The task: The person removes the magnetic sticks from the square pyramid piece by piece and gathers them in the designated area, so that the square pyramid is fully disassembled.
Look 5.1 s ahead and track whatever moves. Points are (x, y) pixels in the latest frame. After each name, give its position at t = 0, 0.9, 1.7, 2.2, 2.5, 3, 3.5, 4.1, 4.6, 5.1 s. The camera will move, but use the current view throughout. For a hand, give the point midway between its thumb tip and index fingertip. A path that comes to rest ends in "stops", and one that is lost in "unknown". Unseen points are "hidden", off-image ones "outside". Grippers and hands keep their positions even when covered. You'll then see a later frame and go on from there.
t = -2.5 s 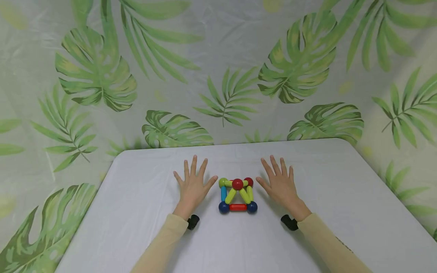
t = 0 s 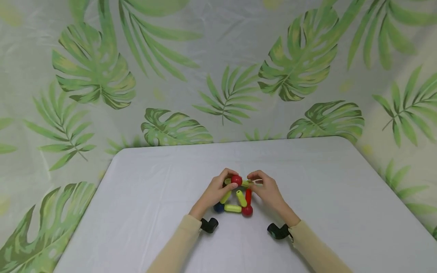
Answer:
red magnetic ball: (236, 180) (236, 182) (237, 182) (223, 160) stops
red magnetic ball: (247, 211) (221, 209) stops
dark blue magnetic ball: (219, 207) hidden hidden (219, 184) stops
yellow magnetic stick: (226, 196) hidden (226, 184) (226, 184) (226, 184) (226, 184) (226, 184) (202, 166) (190, 164) (190, 164)
yellow magnetic stick: (241, 199) (225, 198) stops
yellow magnetic stick: (228, 181) hidden hidden (241, 186) stops
yellow magnetic stick: (247, 184) (243, 195) (244, 200) stops
yellow magnetic stick: (233, 209) hidden hidden (220, 197) stops
red magnetic stick: (249, 196) (235, 207) (235, 210) stops
left hand: (240, 179) (242, 181) (243, 180) (228, 159) (226, 157) (225, 155) (230, 183) (209, 166) (196, 162) (231, 198)
right hand: (250, 182) (245, 195) (245, 183) stops

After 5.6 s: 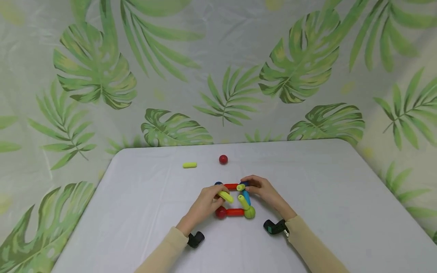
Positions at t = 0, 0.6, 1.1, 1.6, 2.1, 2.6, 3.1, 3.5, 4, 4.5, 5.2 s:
yellow magnetic stick: (226, 196) (193, 171) (189, 170) stops
yellow magnetic stick: (240, 187) (240, 187) (240, 187) (240, 187) (240, 187) (211, 174) (189, 173) stops
yellow magnetic stick: (243, 202) (243, 202) (243, 202) (243, 202) (243, 202) (243, 202) (243, 202) (243, 202) (238, 200) (192, 179) (188, 176)
left hand: (229, 195) (197, 173) (191, 170) (191, 167) (241, 186) (213, 174) (189, 171) (219, 179) (241, 201) (193, 178) (218, 183)

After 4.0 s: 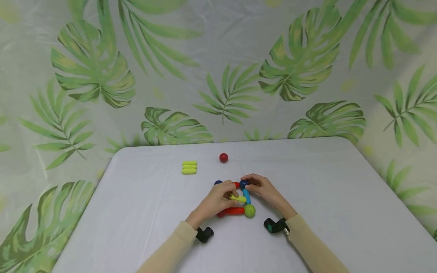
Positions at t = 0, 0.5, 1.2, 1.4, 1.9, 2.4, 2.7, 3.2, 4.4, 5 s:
dark blue magnetic ball: (218, 184) (218, 184) (218, 184) (219, 185) (216, 165) (215, 159) stops
yellow magnetic stick: (238, 199) (192, 178) (189, 175) stops
red magnetic stick: (236, 185) (236, 185) (236, 185) (236, 185) (236, 185) (236, 185) (236, 185) (233, 186) hidden (190, 179)
left hand: (241, 199) (193, 176) (218, 182) (224, 187) (220, 165) (219, 157) (222, 163) (236, 184) (207, 181) (227, 196)

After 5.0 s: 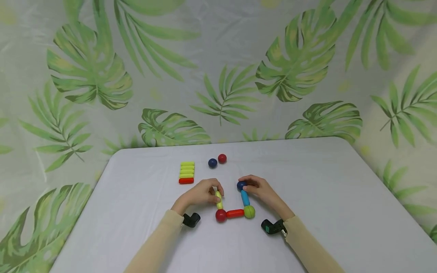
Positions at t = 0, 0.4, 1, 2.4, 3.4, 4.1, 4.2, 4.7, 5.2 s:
red magnetic ball: (221, 215) (221, 215) (221, 215) (222, 167) (230, 174) stops
dark blue magnetic ball: (242, 186) (242, 186) (242, 186) (242, 186) (242, 186) (244, 187) (246, 188) (250, 199) (251, 203)
green magnetic ball: (249, 212) (249, 212) (249, 212) (249, 212) (249, 212) (242, 214) (239, 214) (228, 214) (218, 181)
yellow magnetic stick: (218, 199) (198, 186) (188, 184) stops
red magnetic stick: (236, 213) (236, 213) (236, 213) (236, 213) (226, 204) (187, 189) stops
light blue magnetic stick: (245, 198) (245, 198) (245, 198) (245, 198) (245, 198) (244, 200) (243, 200) (239, 206) (238, 207)
left hand: (224, 197) (201, 185) (198, 186) (225, 165) (230, 203) (189, 189) (189, 189) (234, 212) (224, 180)
right hand: (244, 183) (243, 183) (243, 183) (243, 183) (243, 183) (245, 184) (247, 185) (251, 196) (250, 201)

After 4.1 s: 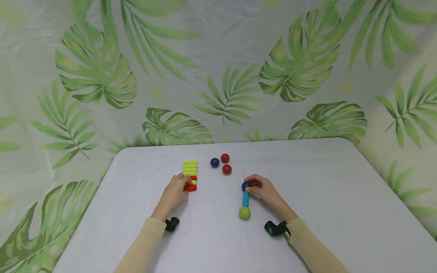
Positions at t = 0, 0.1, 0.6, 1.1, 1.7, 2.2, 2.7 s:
dark blue magnetic ball: (247, 187) (249, 188) (252, 199) (254, 202) (254, 201) (254, 203) (245, 193)
green magnetic ball: (244, 213) (241, 213) (230, 213) (221, 180) (221, 173) stops
light blue magnetic stick: (246, 199) (245, 199) (241, 206) (240, 207) (241, 206) (237, 202) (191, 195)
left hand: (192, 188) (192, 188) (236, 211) (226, 180) (236, 190) (241, 201) (196, 194)
right hand: (248, 184) (250, 185) (253, 196) (253, 200) (253, 200) (254, 200) (246, 190)

